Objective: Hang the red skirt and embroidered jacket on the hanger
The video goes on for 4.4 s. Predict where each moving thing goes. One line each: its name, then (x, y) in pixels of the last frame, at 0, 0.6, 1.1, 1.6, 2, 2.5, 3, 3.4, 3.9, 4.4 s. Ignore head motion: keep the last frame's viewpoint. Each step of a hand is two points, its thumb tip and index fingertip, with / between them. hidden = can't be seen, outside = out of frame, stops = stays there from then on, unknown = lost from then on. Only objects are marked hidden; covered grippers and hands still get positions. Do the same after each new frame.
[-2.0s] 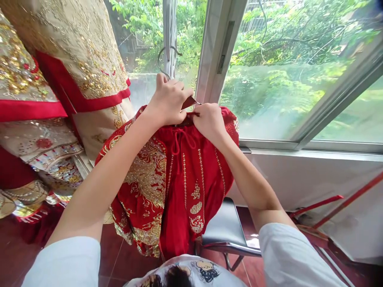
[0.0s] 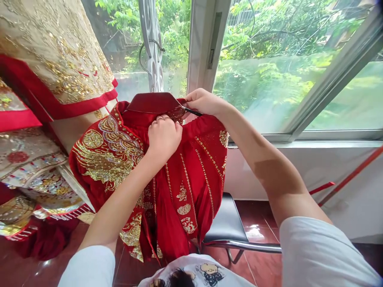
red pleated skirt: (183, 183) (184, 185) (180, 185) (181, 190) (184, 191) (183, 188) (176, 198) (166, 203) stops
red jacket with gold embroidery: (120, 171) (121, 173) (121, 168) (129, 165) (136, 163) (139, 157) (148, 161) (155, 163) (160, 173) (162, 176)
left hand: (174, 123)/(167, 123) (183, 112)/(185, 118) (193, 128)/(179, 130) (195, 124)/(180, 129) (195, 123)/(178, 130) (190, 122)/(177, 127) (181, 125)/(181, 128) (116, 121)/(108, 104) (119, 141)/(93, 128) (109, 139)/(102, 135)
right hand: (179, 108)/(180, 110) (176, 109)/(187, 118) (190, 102)/(192, 100) unknown

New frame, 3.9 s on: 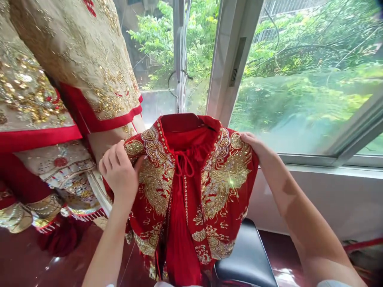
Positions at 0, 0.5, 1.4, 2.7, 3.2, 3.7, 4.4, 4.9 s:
red jacket with gold embroidery: (180, 191) (181, 194) (183, 179) (183, 173) (180, 182) (171, 182) (156, 194) (164, 200)
left hand: (142, 154)/(121, 140) (134, 150)/(128, 146) (154, 210)/(152, 208) unknown
right hand: (239, 135)/(226, 139) (237, 137)/(224, 137) (207, 200)/(216, 178) (184, 193)/(176, 181) (185, 198)/(187, 187) (152, 139)/(162, 146) (169, 144)/(178, 158) (185, 145)/(173, 143)

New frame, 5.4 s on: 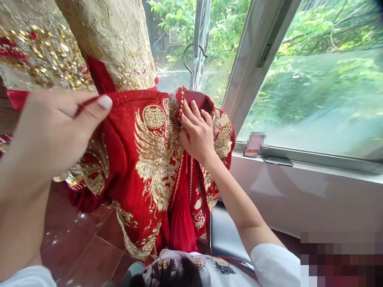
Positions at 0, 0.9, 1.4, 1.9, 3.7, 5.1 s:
red jacket with gold embroidery: (165, 159) (191, 160) (192, 158) (204, 157) (190, 153) (190, 156)
left hand: (94, 99)/(99, 112) (139, 135)/(139, 120) (140, 149)/(139, 128) (141, 142)/(141, 126) (173, 225)/(171, 227) unknown
right hand: (183, 129)/(170, 116) (188, 118)/(186, 113) (182, 159)/(198, 146) (200, 181)/(200, 186) (226, 211)/(223, 216) (195, 232)/(201, 220)

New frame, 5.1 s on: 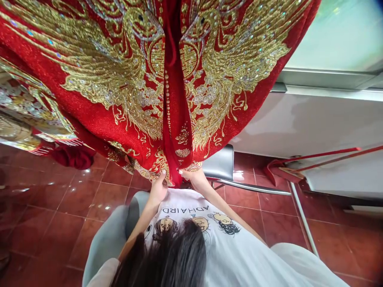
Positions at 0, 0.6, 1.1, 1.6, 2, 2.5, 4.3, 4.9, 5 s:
right hand: (179, 173)/(184, 162) (180, 173)/(185, 159) (180, 169)/(184, 156) (180, 171)/(184, 159) (180, 171)/(184, 159) (180, 170)/(184, 158) (178, 170)/(182, 159) (181, 169)/(179, 179) (178, 175)/(179, 184)

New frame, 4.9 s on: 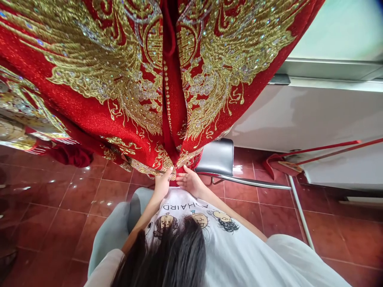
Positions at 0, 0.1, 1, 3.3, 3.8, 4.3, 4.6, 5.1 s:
left hand: (173, 167)/(169, 162) (173, 167)/(169, 162) (179, 170)/(177, 169) (173, 165)/(173, 164) (173, 163)/(174, 158) (179, 164)/(172, 156) (184, 167)/(173, 156) (179, 167)/(172, 159)
right hand: (180, 166)/(179, 176) (178, 172)/(179, 180) (178, 166)/(180, 171) (192, 166)/(191, 161) (188, 165)/(186, 152) (187, 164)/(187, 152) (186, 164)/(189, 153) (184, 162)/(185, 157)

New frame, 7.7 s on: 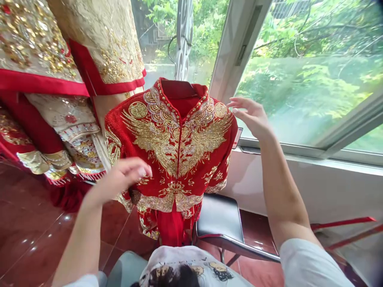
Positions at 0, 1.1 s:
left hand: (146, 171)/(148, 175) (150, 118)/(157, 104)
right hand: (230, 111)/(229, 101) (178, 128)/(173, 117)

